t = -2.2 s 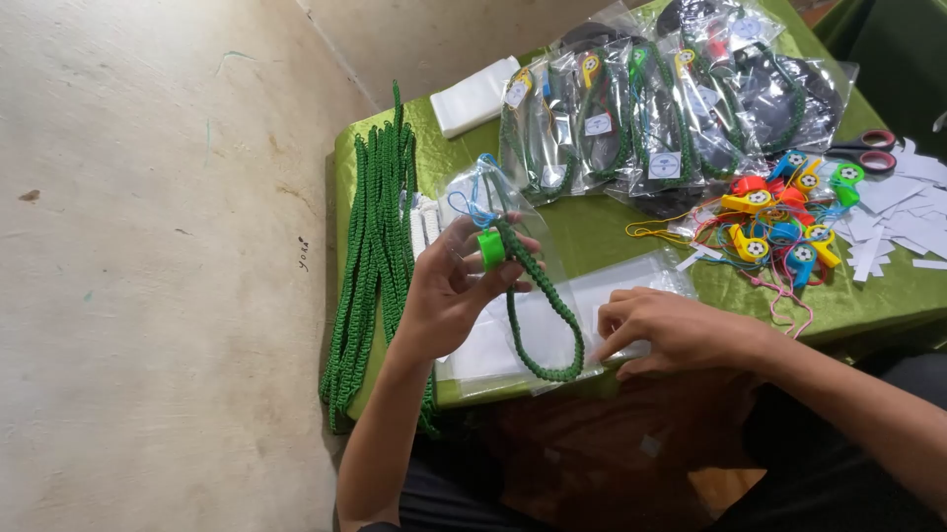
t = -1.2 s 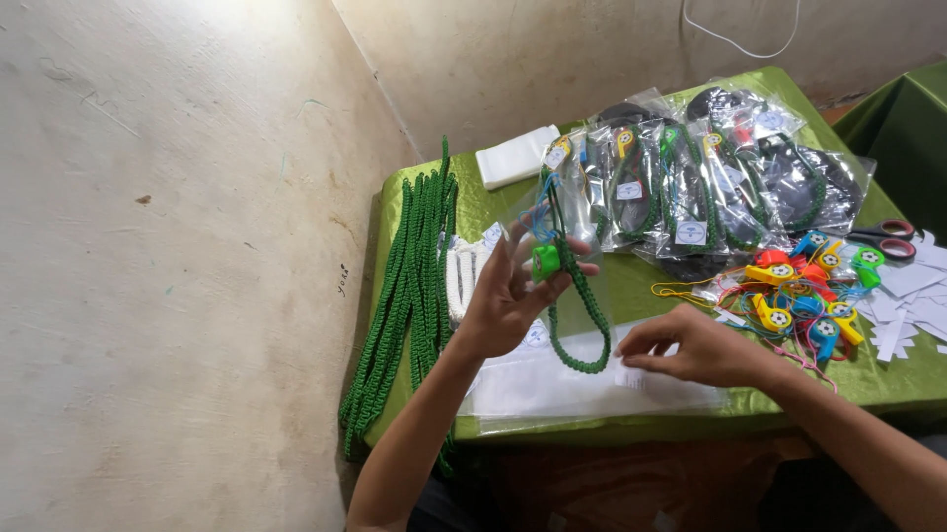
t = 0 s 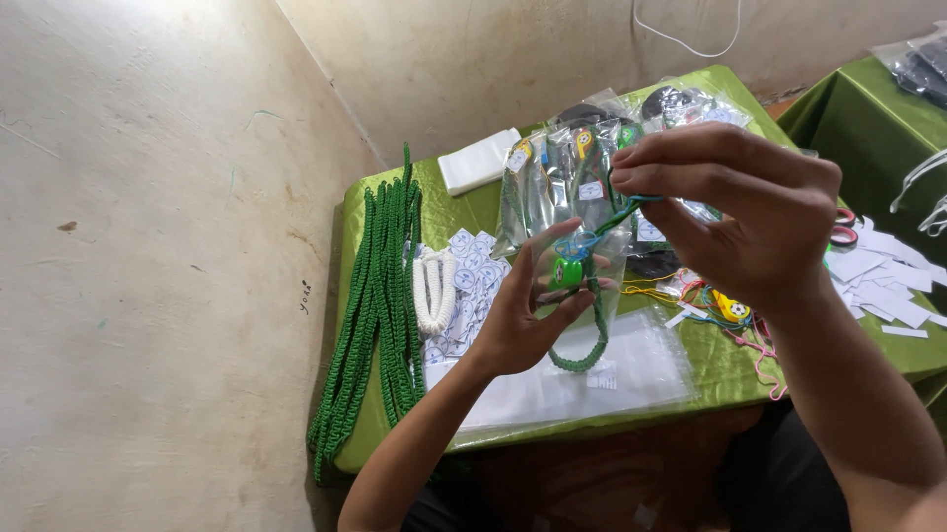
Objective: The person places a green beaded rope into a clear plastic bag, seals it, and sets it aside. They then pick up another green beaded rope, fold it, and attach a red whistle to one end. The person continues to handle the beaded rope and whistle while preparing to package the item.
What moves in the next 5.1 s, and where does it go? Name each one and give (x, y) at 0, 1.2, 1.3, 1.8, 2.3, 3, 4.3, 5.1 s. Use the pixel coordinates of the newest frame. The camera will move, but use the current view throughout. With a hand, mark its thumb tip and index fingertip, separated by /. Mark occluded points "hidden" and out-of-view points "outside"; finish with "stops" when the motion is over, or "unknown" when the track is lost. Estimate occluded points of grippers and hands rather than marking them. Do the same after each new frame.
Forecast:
clear plastic bag with green rope and green whistle: (579, 293) (593, 302) (593, 301) (589, 297) (589, 300) (599, 256) (492, 198) (479, 192)
left hand: (589, 295)/(578, 225) (604, 308)/(601, 248) (597, 303)/(599, 250) (574, 279)/(583, 248) (605, 307)/(587, 248) (608, 312)/(589, 242) (487, 229)/(486, 199) (477, 227)/(472, 190)
right hand: (625, 187)/(621, 184) (623, 257)/(603, 195) (619, 253)/(602, 201) (613, 254)/(594, 210) (610, 257)/(598, 240) (616, 169)/(609, 176) (503, 311)/(491, 296) (491, 282)/(469, 272)

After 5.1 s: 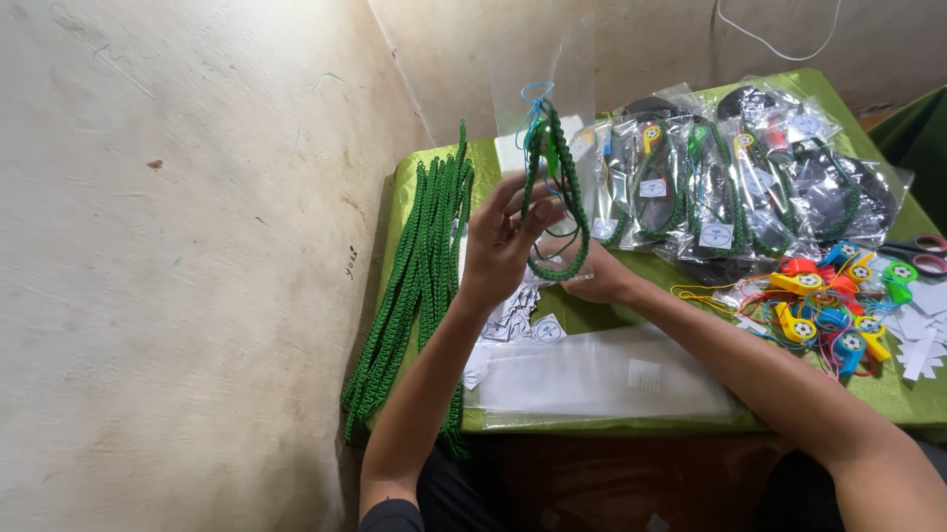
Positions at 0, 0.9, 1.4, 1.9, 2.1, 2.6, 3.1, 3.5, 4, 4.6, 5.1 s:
clear plastic bag with green rope and green whistle: (552, 170) (634, 231) (641, 236) (637, 237) (637, 237) (640, 239) (612, 252) (602, 254) (608, 255) (609, 268) (607, 266)
small white paper label with round logo: hidden (685, 131) (663, 175) hidden hidden hidden hidden hidden hidden hidden hidden
left hand: (545, 205)/(545, 167) (629, 261)/(637, 232) (632, 265)/(636, 243) (631, 265)/(633, 249) (631, 265)/(634, 246) (612, 225)/(612, 186) (580, 213)/(556, 190) (570, 211)/(570, 211) (575, 216)/(580, 193) (587, 226)/(582, 207) (586, 216)/(588, 212)
right hand: (540, 265)/(519, 253) (709, 116)/(708, 108) (683, 152)/(665, 150) (672, 171)/(643, 169) (659, 188)/(649, 172) (669, 189)/(663, 161) (642, 196)/(661, 181) (658, 221)/(643, 208) (652, 217)/(634, 186) (646, 229)/(638, 209) (644, 226)/(632, 202)

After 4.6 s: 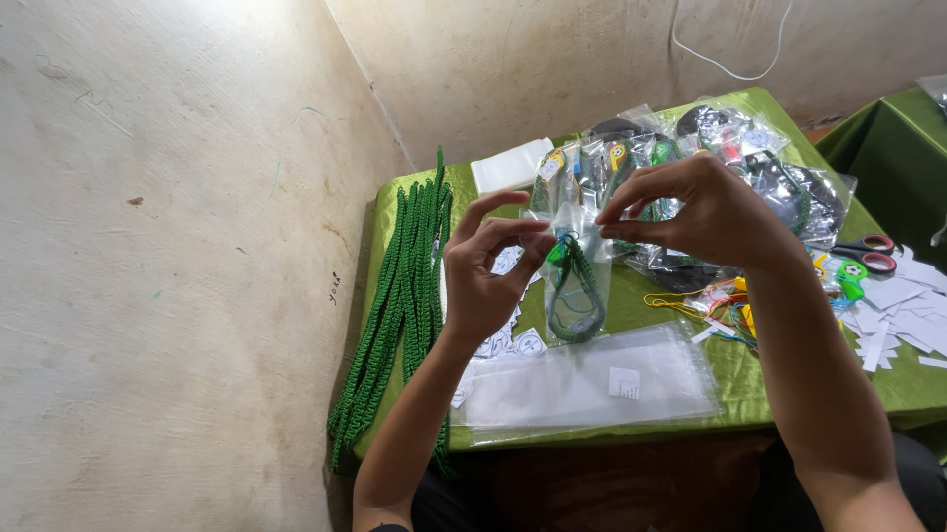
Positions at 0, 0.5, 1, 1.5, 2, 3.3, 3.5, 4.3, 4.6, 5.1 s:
clear plastic bag with green rope and green whistle: (574, 281) (573, 279) (577, 279) (580, 285) (576, 284) (562, 276) (561, 275) (599, 208) (780, 148) (766, 181)
small white paper label with round logo: hidden hidden hidden hidden hidden (580, 316) (578, 316) (603, 275) (690, 251) (792, 223)
left hand: (550, 242)/(545, 224) (550, 233)/(552, 229) (549, 234)/(550, 230) (571, 245)/(567, 235) (571, 245)/(567, 228) (557, 242)/(547, 219) (552, 243)/(544, 217) (496, 214)/(511, 214) (462, 249)/(465, 245) (440, 312)/(434, 303)
right hand: (606, 243)/(597, 224) (604, 239)/(591, 217) (599, 236)/(588, 222) (590, 238)/(583, 232) (592, 242)/(585, 233) (566, 234)/(564, 210) (571, 251)/(554, 250) (610, 152)/(611, 127) (808, 60)/(813, 47) (764, 117)/(778, 91)

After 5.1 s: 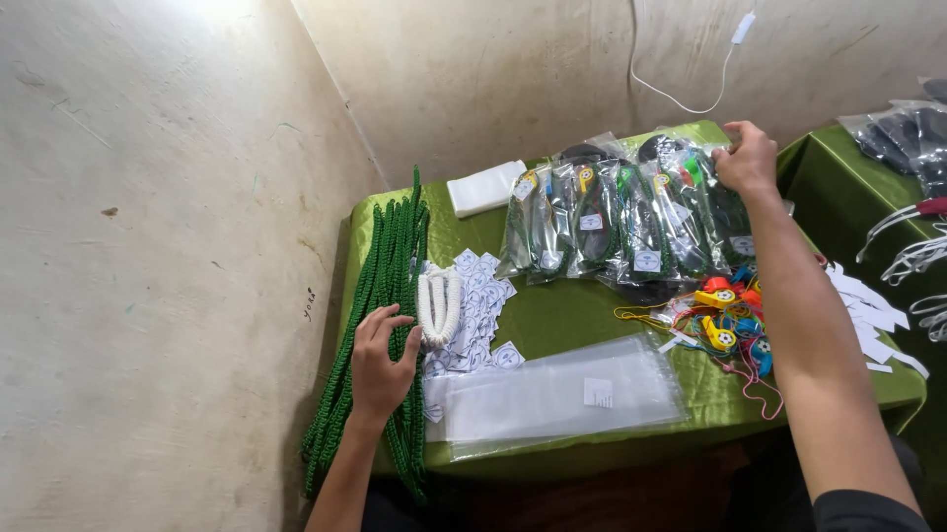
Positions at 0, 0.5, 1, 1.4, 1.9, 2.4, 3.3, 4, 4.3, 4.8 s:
green beaded rope: hidden hidden hidden hidden hidden (399, 329) (405, 317) (536, 370) (555, 370) (564, 354)
left hand: (418, 331)/(412, 322) (423, 332)/(417, 323) (422, 319)/(414, 314) (414, 325)/(404, 317) (400, 328)/(395, 321) (406, 329)/(391, 329) (393, 330)/(395, 317) (606, 483)/(581, 408) (626, 470)/(642, 455) (529, 340)/(545, 347)
right hand: (714, 149)/(725, 127) (704, 130)/(714, 123) (662, 160)/(665, 154) (664, 135)/(672, 148) (682, 277)/(662, 296) (676, 353)/(661, 368) (644, 382)/(631, 406) (596, 405)/(554, 405) (590, 421)/(556, 414) (630, 406)/(589, 411)

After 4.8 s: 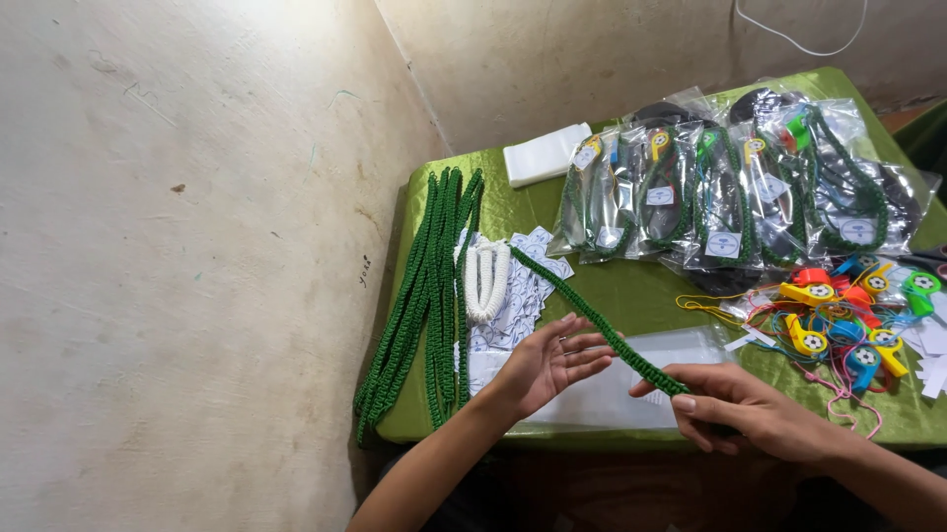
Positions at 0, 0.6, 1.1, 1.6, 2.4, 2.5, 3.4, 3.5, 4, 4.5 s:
green beaded rope: (608, 335) (605, 319) (564, 384) (574, 420) (611, 411) (611, 412) (608, 411) stops
left hand: (573, 316)/(593, 323) (469, 268)/(485, 255) (524, 288)/(542, 299) (615, 364)/(597, 387) (644, 416)/(633, 423) (646, 420)/(635, 425) (629, 418)/(631, 422) (628, 417)/(628, 422) (638, 412)/(626, 424) (629, 408)/(628, 422)
right hand: (676, 398)/(631, 397) (736, 390)/(712, 401) (724, 488)/(686, 477) (682, 397)/(668, 403) (653, 419)/(660, 431) (649, 420)/(656, 432) (643, 418)/(656, 431) (643, 417)/(657, 429) (639, 414)/(651, 428) (640, 411)/(649, 426)

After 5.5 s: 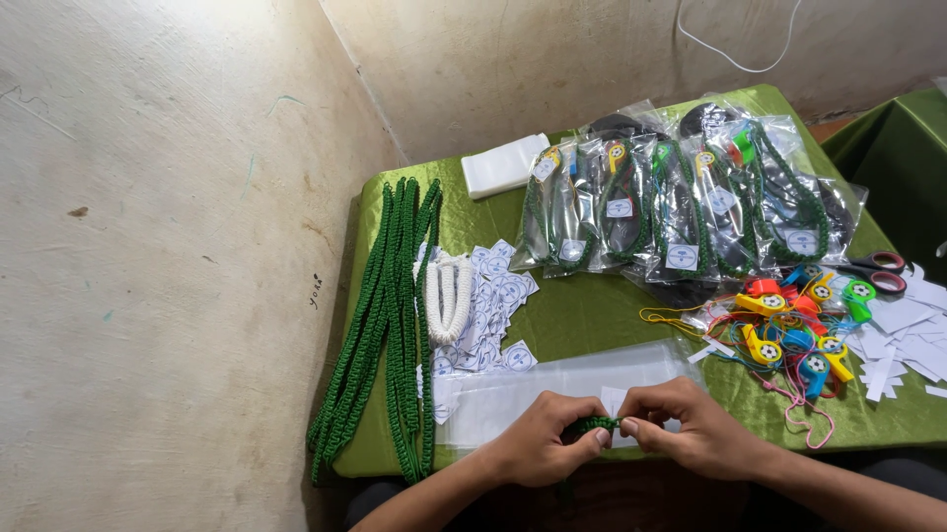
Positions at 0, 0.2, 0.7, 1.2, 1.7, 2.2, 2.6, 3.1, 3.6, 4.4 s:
green beaded rope: (582, 427) (580, 427) (575, 428) (567, 433) (569, 431) (569, 431) (569, 436) (559, 444) (563, 439) (573, 442)
left hand: (607, 432)/(604, 440) (611, 431)/(603, 440) (608, 427)/(606, 449) (610, 418)/(583, 453) (605, 423)/(617, 441) (607, 422)/(607, 445) (602, 424)/(621, 433) (607, 419)/(587, 451) (605, 417)/(582, 451) (605, 414)/(614, 436)
right hand: (619, 425)/(630, 441) (620, 423)/(630, 438) (619, 421)/(628, 441) (622, 410)/(631, 428) (622, 411)/(630, 429) (617, 413)/(628, 426) (620, 406)/(627, 424) (609, 423)/(610, 442) (616, 410)/(628, 428) (632, 390)/(632, 411)

